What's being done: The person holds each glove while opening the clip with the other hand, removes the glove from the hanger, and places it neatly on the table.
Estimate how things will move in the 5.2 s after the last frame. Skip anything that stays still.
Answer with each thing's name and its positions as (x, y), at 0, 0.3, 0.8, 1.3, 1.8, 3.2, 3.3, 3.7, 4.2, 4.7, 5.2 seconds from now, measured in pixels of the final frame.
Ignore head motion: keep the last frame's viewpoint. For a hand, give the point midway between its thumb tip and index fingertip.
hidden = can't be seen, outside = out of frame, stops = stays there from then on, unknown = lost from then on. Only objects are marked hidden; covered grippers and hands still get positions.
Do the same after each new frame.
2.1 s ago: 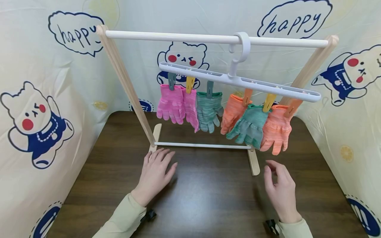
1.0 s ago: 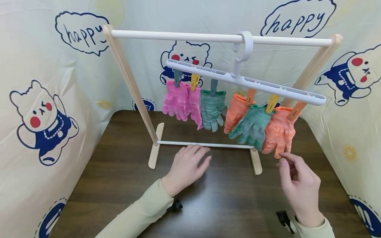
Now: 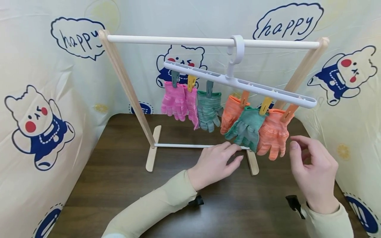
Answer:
orange glove: (273, 134) (273, 134) (273, 134) (273, 134) (272, 142) (267, 152) (266, 153) (266, 152) (267, 151) (261, 151) (252, 163)
left hand: (236, 154) (242, 153) (244, 153) (248, 152) (250, 146) (254, 138) (253, 139) (254, 142) (254, 142) (249, 146) (239, 157)
right hand: (290, 140) (298, 126) (289, 114) (288, 116) (281, 115) (276, 123) (276, 123) (276, 128) (277, 123) stops

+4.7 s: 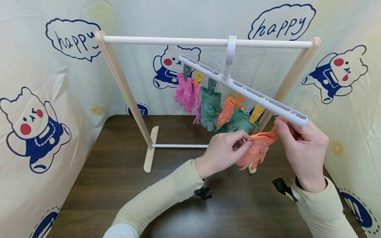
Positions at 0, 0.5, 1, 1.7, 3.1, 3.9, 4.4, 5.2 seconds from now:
orange glove: (256, 149) (248, 160) (226, 163) (195, 161) (131, 149) (110, 136) (126, 145) (111, 153)
left hand: (245, 144) (236, 155) (217, 160) (190, 155) (122, 140) (99, 131) (112, 148) (116, 161)
right hand: (272, 120) (272, 122) (273, 120) (275, 124) (275, 135) (271, 141) (268, 142) (263, 144)

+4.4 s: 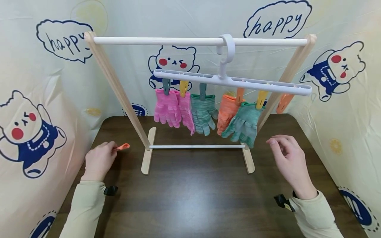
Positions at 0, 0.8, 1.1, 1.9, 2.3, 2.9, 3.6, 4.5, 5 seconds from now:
orange glove: (121, 147) (106, 156) (106, 156) (103, 161) stops
left hand: (109, 150) (113, 163) (113, 165) (131, 160) (144, 156) (159, 151) (175, 141) (204, 132) (213, 128)
right hand: (265, 142) (261, 144) (259, 144) (260, 142) (260, 140) (259, 136) (262, 128) (260, 111) (260, 105)

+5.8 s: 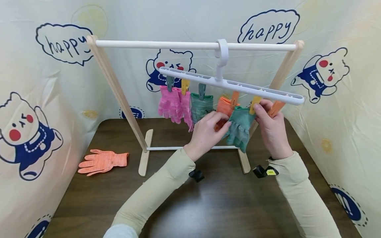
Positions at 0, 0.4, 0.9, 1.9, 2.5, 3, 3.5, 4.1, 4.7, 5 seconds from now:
green glove: (240, 128) (240, 129) (239, 131) (241, 132) (236, 136) (231, 140) (226, 141) (225, 141) (219, 143) (215, 144)
left hand: (224, 122) (227, 119) (226, 121) (227, 124) (223, 129) (218, 133) (213, 134) (212, 135) (206, 137) (202, 137)
right hand: (251, 103) (250, 103) (249, 99) (250, 96) (253, 95) (254, 96) (252, 99) (249, 115) (250, 122) (250, 125)

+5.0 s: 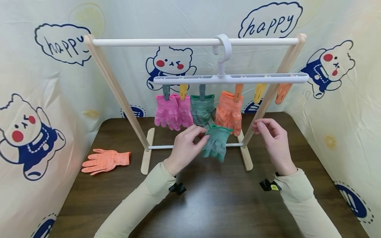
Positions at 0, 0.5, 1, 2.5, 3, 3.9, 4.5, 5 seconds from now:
green glove: (216, 142) (208, 144) (199, 145) (180, 145) (176, 144) (181, 152) (183, 161) (184, 161)
left hand: (203, 136) (197, 138) (189, 140) (167, 141) (164, 139) (173, 144) (181, 150) (188, 157)
right hand: (251, 123) (251, 125) (251, 127) (251, 130) (251, 130) (251, 131) stops

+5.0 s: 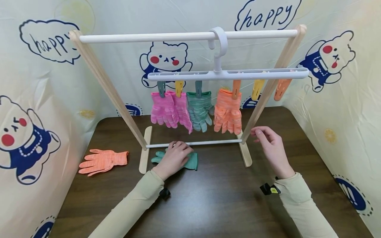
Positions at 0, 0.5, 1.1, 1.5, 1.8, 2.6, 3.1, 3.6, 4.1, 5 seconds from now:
left hand: (186, 155) (182, 163) (183, 163) (188, 160) (193, 153) (202, 138) (208, 129) (212, 113) (210, 104) (213, 106)
right hand: (249, 130) (249, 131) (247, 131) (247, 130) (246, 126) (244, 116) (237, 104) (232, 88) stops

